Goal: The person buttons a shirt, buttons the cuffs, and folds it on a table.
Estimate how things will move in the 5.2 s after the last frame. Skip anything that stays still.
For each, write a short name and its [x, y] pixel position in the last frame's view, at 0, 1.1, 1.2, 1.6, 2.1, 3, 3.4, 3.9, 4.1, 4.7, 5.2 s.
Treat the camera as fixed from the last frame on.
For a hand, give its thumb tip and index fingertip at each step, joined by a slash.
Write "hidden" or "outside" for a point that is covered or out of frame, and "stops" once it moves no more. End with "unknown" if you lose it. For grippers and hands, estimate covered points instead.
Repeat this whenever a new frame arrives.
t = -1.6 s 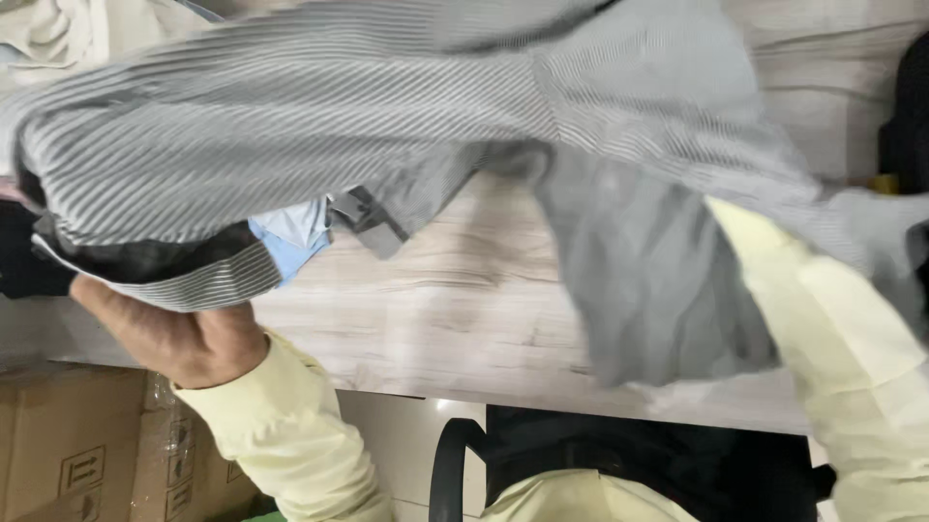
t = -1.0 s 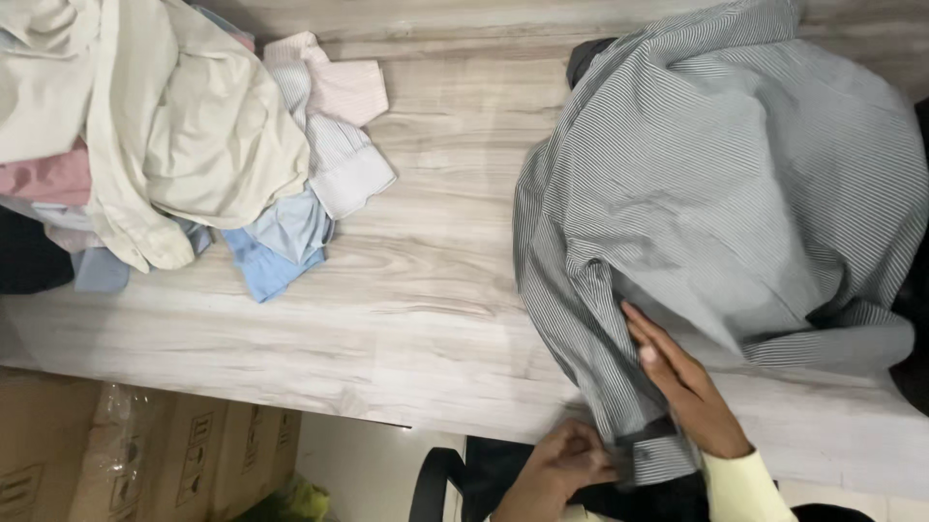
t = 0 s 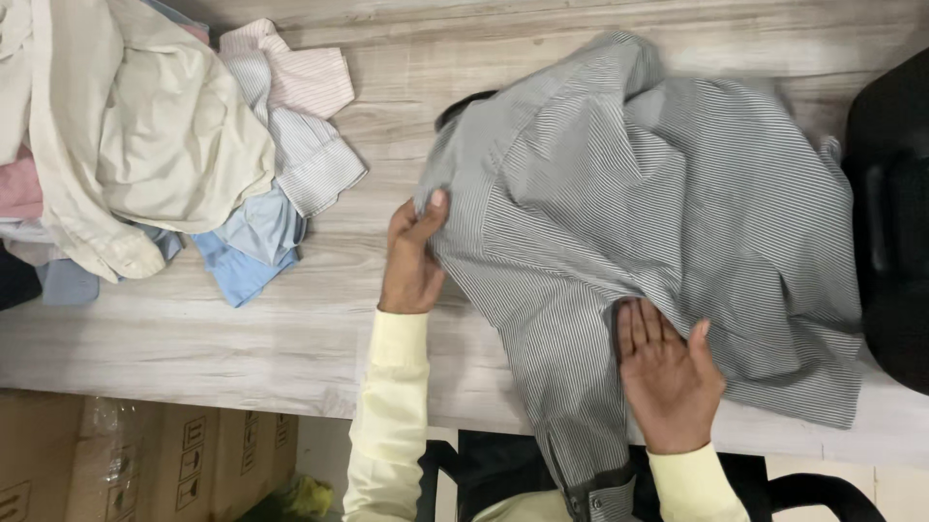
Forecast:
grey striped shirt: [639, 239] [466, 105] [509, 141] [570, 161] [564, 158] [571, 188] [569, 209] [563, 198] [566, 191] [559, 193] [556, 196]
left hand: [436, 192]/[455, 192] [70, 154]/[14, 90] [192, 233]/[174, 178] [410, 331]/[397, 325] [367, 304]/[384, 297] [370, 345]/[386, 312] [346, 367]/[365, 352] [346, 259]/[340, 249] [351, 261]/[344, 254] [344, 259]/[342, 254] [366, 292]/[349, 280]
right hand: [701, 327]/[643, 307] [784, 189]/[788, 159] [784, 204]/[794, 170] [688, 336]/[687, 311] [531, 305]/[540, 283] [726, 338]/[714, 296] [764, 354]/[748, 334] [735, 237]/[732, 210] [675, 300]/[673, 283] [649, 322]/[656, 284] [693, 195]/[688, 151]

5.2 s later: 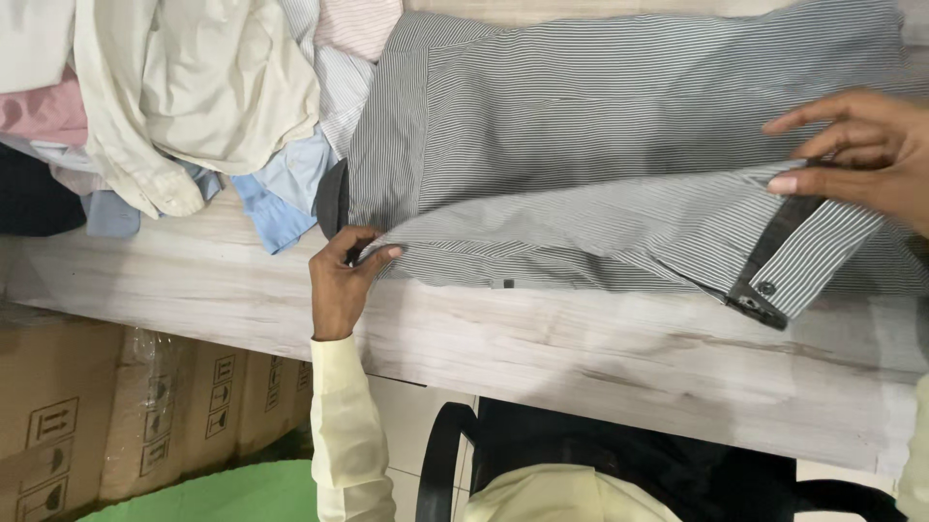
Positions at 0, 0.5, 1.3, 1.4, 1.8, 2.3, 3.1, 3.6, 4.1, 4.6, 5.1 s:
grey striped shirt: [617, 160] [628, 160] [631, 177] [623, 175] [622, 209] [613, 224] [609, 235] [599, 232] [610, 215] [630, 219] [640, 213]
left hand: [398, 249]/[380, 234] [401, 266]/[387, 242] [412, 51]/[385, 55] [405, 49]/[387, 47] [367, 232]/[371, 211] [390, 245]/[392, 235] [391, 241]/[386, 228] [389, 244]/[385, 233] [339, 194]/[338, 183] [361, 203]/[364, 194] [414, 175]/[410, 170]
right hand: [777, 170]/[778, 119] [753, 236]/[788, 190] [850, 52]/[838, 25] [845, 63]/[847, 39] [899, 191]/[879, 173] [534, 112]/[550, 119] [591, 80]/[589, 58] [491, 47]/outside unknown

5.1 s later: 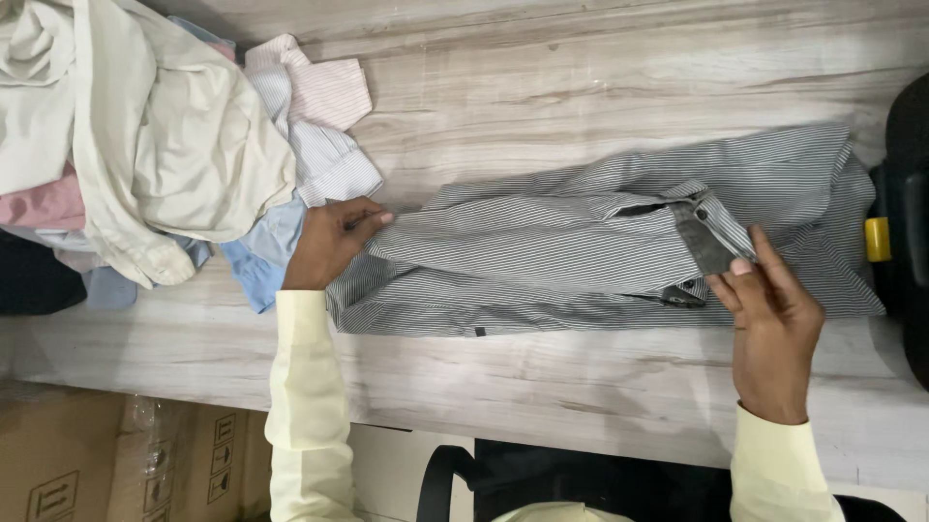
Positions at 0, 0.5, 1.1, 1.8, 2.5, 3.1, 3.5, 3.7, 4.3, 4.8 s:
grey striped shirt: [595, 244] [595, 248] [568, 262] [570, 255] [569, 257] [553, 252] [537, 255] [538, 253] [514, 261] [507, 257]
left hand: [390, 220]/[387, 216] [518, 258]/[489, 210] [385, 256]/[392, 207] [330, 221]/[339, 172] [462, 250]/[433, 200] [643, 265]/[645, 212] [600, 258]/[628, 242] [514, 255]/[559, 253] [492, 280]/[474, 237] [562, 319]/[554, 271]
right hand: [737, 262]/[752, 229] [689, 243]/[704, 204] [782, 272]/[823, 244] [818, 194]/[813, 176] [756, 247]/[799, 206] [745, 267]/[809, 212] [636, 268]/[641, 190] [555, 313]/[543, 250] [573, 275]/[569, 231] [637, 288]/[673, 258]

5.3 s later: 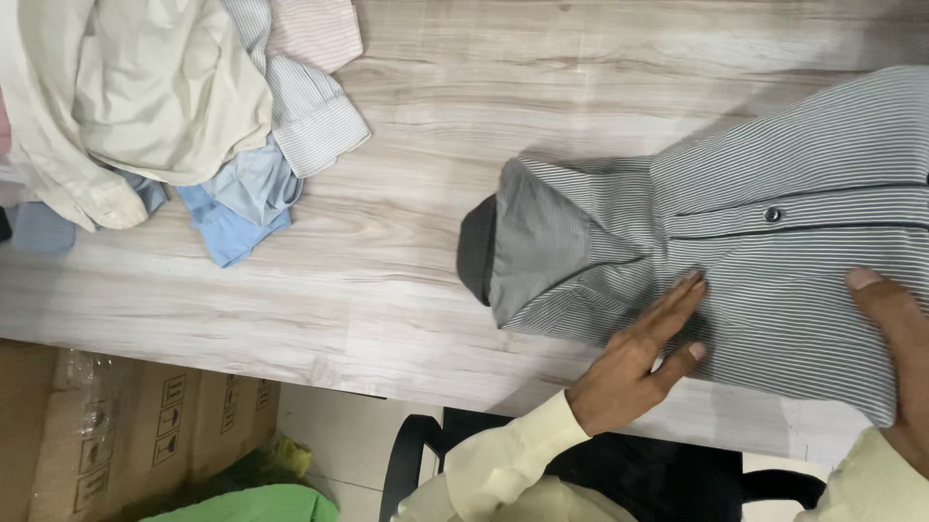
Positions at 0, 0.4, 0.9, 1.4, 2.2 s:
grey striped shirt: [697, 254] [598, 250] [589, 246] [643, 186] [567, 283]
left hand: [694, 347]/[695, 279] [521, 270]/[527, 244] [516, 302]/[494, 249] [549, 270]/[531, 212] [504, 295]/[476, 241]
right hand: [795, 324]/[834, 243] [583, 299]/[591, 250] [629, 263]/[679, 214] [674, 209]/[721, 114] [642, 302]/[692, 256]

